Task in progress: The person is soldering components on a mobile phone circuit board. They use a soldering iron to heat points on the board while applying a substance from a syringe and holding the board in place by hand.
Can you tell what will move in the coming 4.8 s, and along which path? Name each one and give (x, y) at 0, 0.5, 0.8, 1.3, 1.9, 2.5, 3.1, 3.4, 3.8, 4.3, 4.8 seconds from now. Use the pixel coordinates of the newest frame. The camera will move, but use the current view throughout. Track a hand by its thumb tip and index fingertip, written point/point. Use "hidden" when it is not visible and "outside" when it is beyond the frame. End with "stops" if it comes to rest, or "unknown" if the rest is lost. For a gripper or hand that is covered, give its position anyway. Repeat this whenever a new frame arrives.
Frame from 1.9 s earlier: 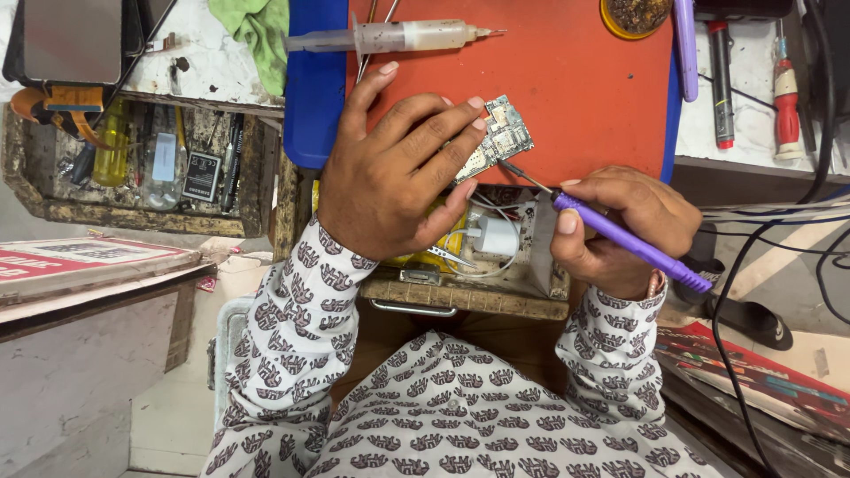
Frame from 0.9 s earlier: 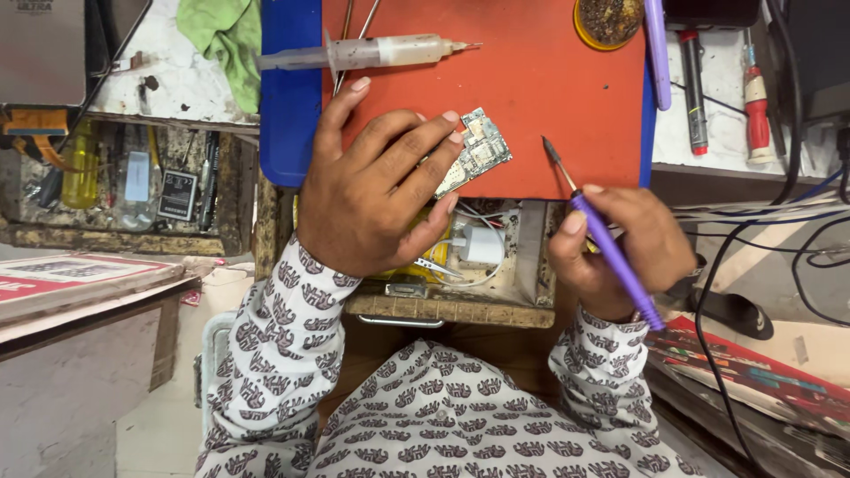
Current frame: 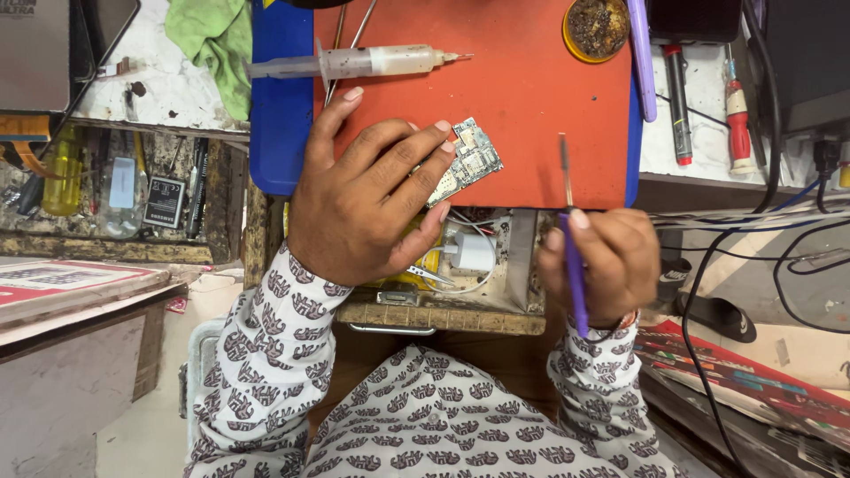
purple soldering iron: (572, 246) (583, 244) (567, 252) (556, 253) stops
left hand: (443, 203)/(448, 146) (431, 210)/(451, 147) (428, 205)/(450, 135) stops
right hand: (558, 224)/(577, 217) (556, 230)/(573, 209) (539, 234)/(550, 217) (530, 229)/(538, 216) stops

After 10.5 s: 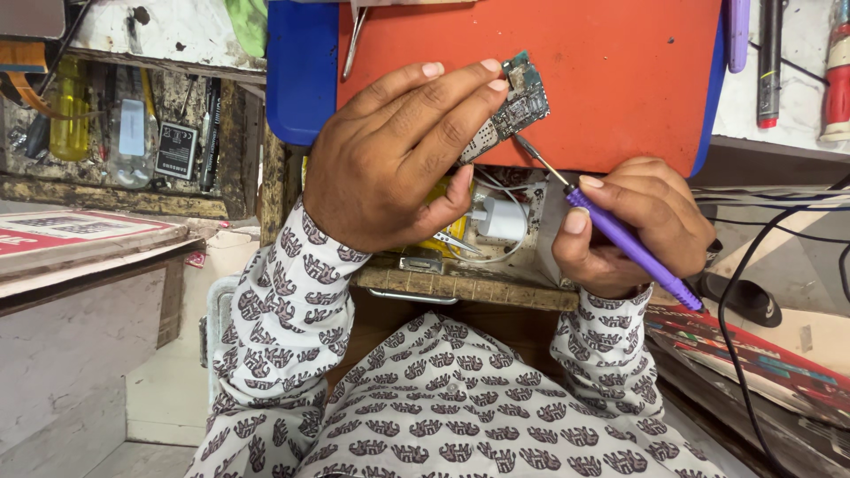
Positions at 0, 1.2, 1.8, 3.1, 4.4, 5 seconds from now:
purple soldering iron: (608, 224) (613, 228) (609, 222) (604, 230) (604, 223) (590, 228)
left hand: (452, 158)/(489, 88) (477, 171)/(485, 96) (485, 181)/(483, 120) (489, 185)/(483, 121) (487, 184)/(484, 120) (487, 181)/(476, 125)

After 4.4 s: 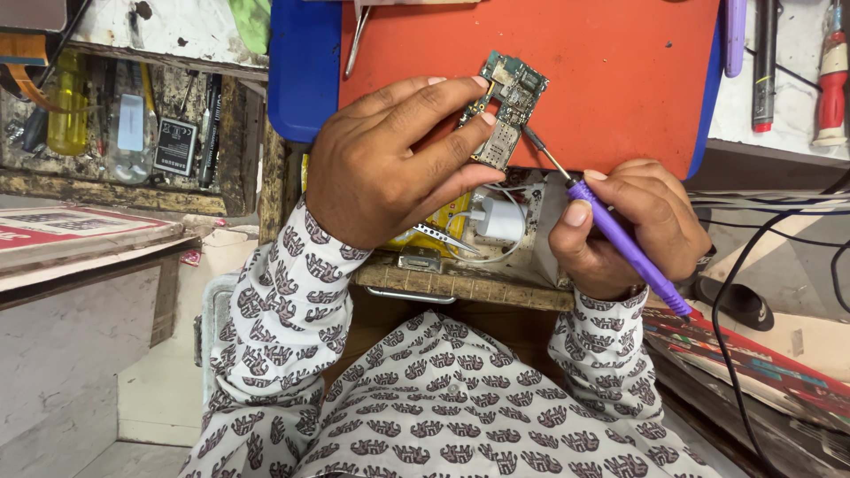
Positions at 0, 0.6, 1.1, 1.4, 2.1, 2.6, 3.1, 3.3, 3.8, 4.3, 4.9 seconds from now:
purple soldering iron: (604, 222) (591, 227) (566, 234) (555, 237) (606, 225) (587, 230) (556, 238) (551, 238) (586, 228) (563, 234) (560, 236)
right hand: (584, 189)/(600, 177) (566, 196)/(585, 187) (549, 198)/(559, 190) (545, 199)/(551, 192) (581, 189)/(596, 177) (562, 193)/(584, 184) (541, 200)/(558, 189) (539, 201)/(554, 190) (563, 191)/(583, 186) (544, 195)/(564, 190) (542, 196)/(561, 193)

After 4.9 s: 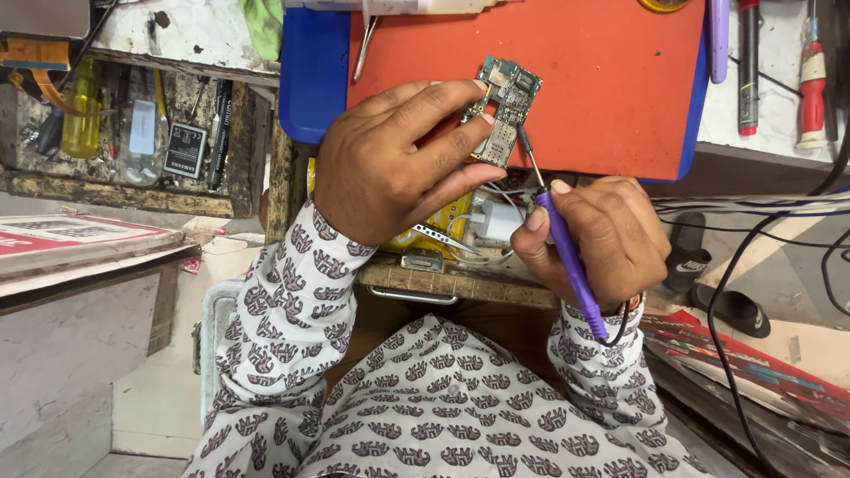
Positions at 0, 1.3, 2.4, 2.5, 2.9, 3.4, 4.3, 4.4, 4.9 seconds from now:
purple soldering iron: (559, 234) (552, 236) (546, 238) (547, 239) (548, 240) (631, 216) (618, 212) stops
right hand: (542, 195)/(560, 192) (539, 198)/(555, 189) (536, 202)/(548, 190) (536, 202)/(548, 190) (538, 203)/(550, 193) (616, 191)/(643, 174) (585, 175)/(599, 160) stops

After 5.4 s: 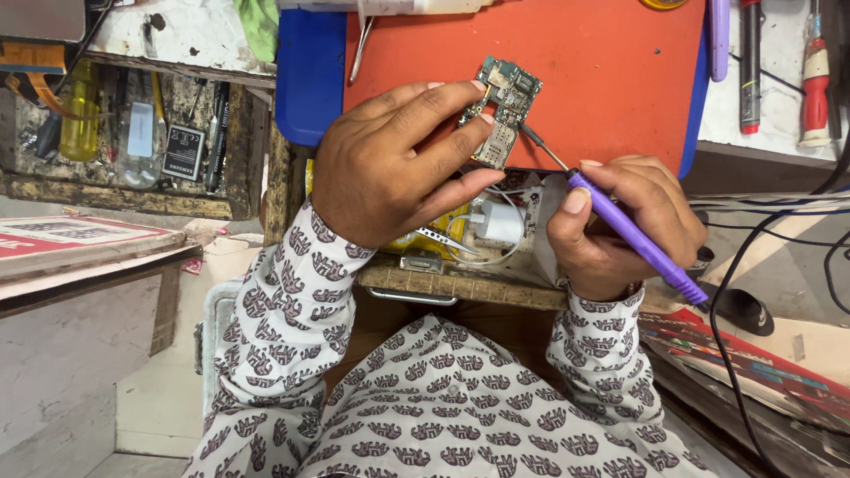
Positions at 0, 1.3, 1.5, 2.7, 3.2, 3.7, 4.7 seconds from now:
purple soldering iron: (611, 215) (611, 215) (610, 215) (622, 210) (604, 201) (636, 213) (603, 224)
left hand: (494, 180)/(485, 118) (494, 180)/(479, 119) (493, 180)/(478, 121) (496, 180)/(479, 121) (499, 179)/(479, 120) (493, 177)/(481, 117) (474, 164)/(480, 117)
right hand: (576, 178)/(594, 161) (577, 177)/(595, 163) (577, 177)/(594, 161) (591, 175)/(613, 160) (597, 182)/(599, 161) (620, 206)/(646, 186) (584, 203)/(596, 187)

